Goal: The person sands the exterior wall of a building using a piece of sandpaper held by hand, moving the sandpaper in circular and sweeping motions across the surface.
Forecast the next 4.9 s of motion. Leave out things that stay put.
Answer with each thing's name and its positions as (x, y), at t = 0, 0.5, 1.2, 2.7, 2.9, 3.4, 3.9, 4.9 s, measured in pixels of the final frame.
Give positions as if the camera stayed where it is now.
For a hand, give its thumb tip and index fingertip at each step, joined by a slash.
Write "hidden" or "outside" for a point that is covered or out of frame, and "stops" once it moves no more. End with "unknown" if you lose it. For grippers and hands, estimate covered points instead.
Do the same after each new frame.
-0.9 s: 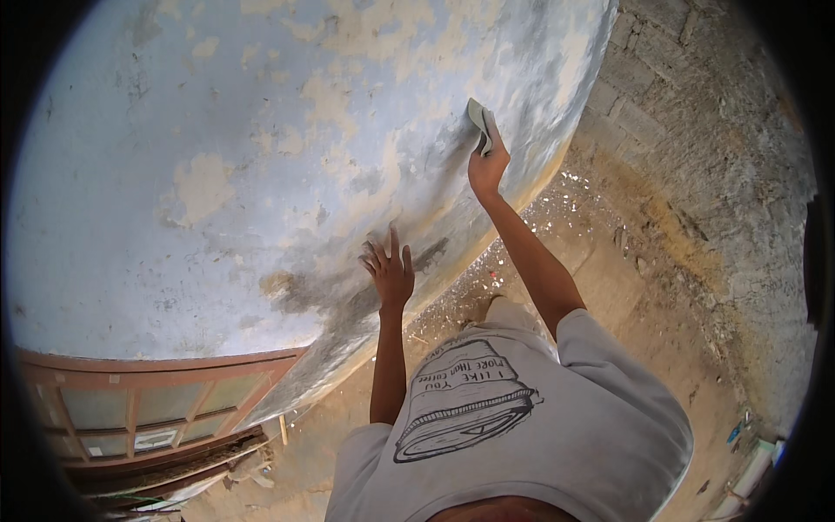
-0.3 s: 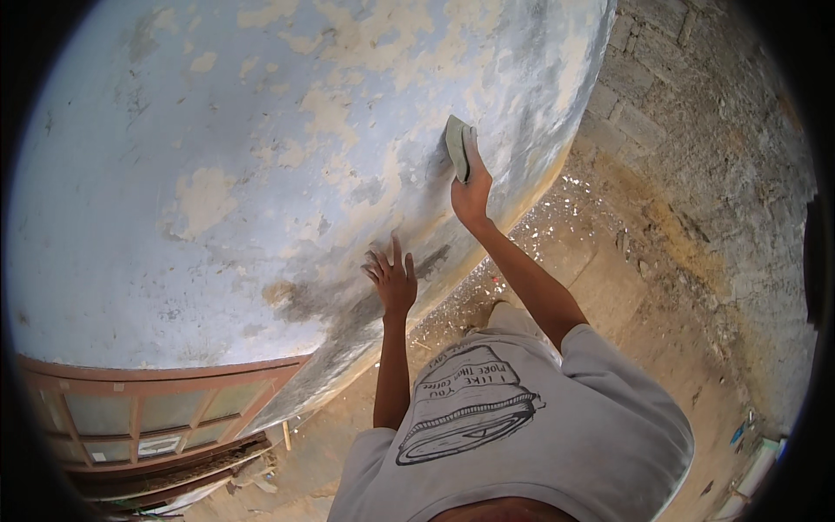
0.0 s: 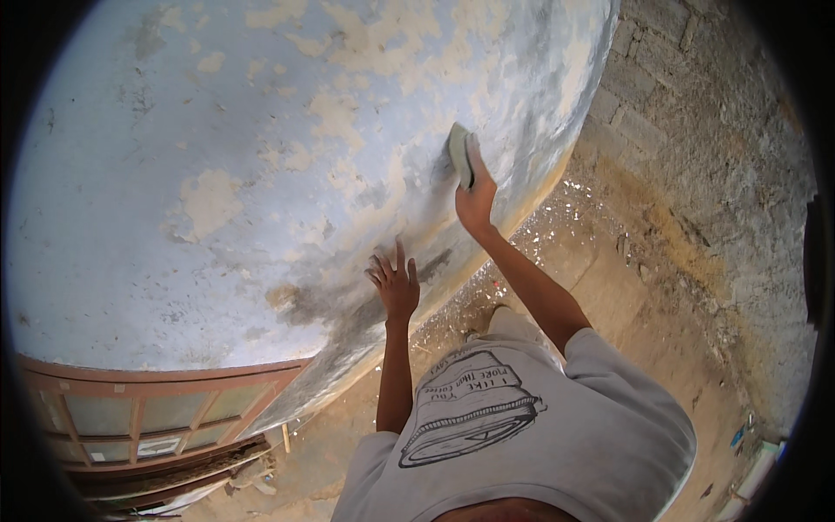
gray sandpaper sheet: (461, 154) (458, 159) (456, 148) (557, 245) (551, 244) (572, 254) (528, 251) (450, 183)
left hand: (412, 260)/(396, 239) (413, 263)/(397, 240) (414, 266)/(395, 244) (538, 249)/(541, 257) (530, 248)/(536, 254) (569, 268)/(563, 265) (526, 253)/(526, 251) (454, 170)/(450, 186)
right hand: (468, 180)/(472, 137) (471, 178)/(473, 137) (443, 165)/(468, 138) (567, 238)/(572, 248) (563, 240)/(568, 253) (592, 248)/(589, 260) (581, 235)/(574, 245) (555, 146)/(546, 152)

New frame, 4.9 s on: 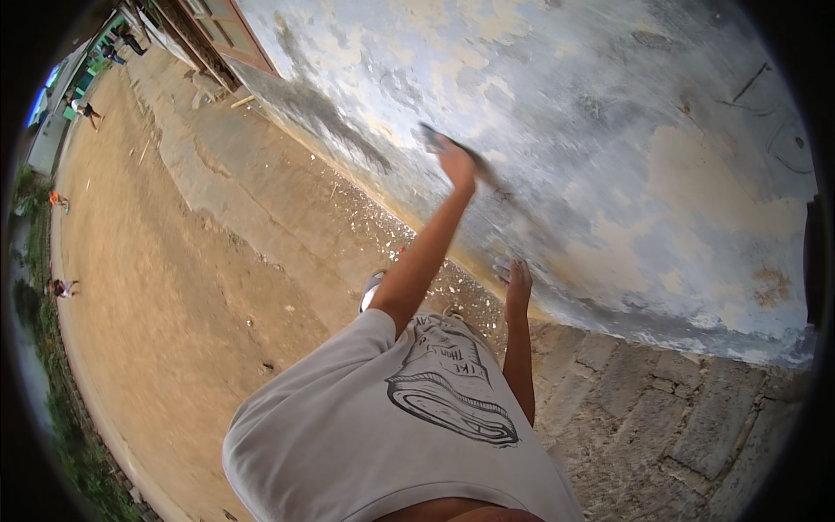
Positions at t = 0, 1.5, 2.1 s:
gray sandpaper sheet: (434, 138) (443, 185) (432, 180)
left hand: (441, 133)/(438, 145) (432, 169)/(443, 165) (428, 164)/(440, 163)
right hand: (513, 261)/(508, 254) (480, 211)/(518, 225) (477, 211)/(513, 222)

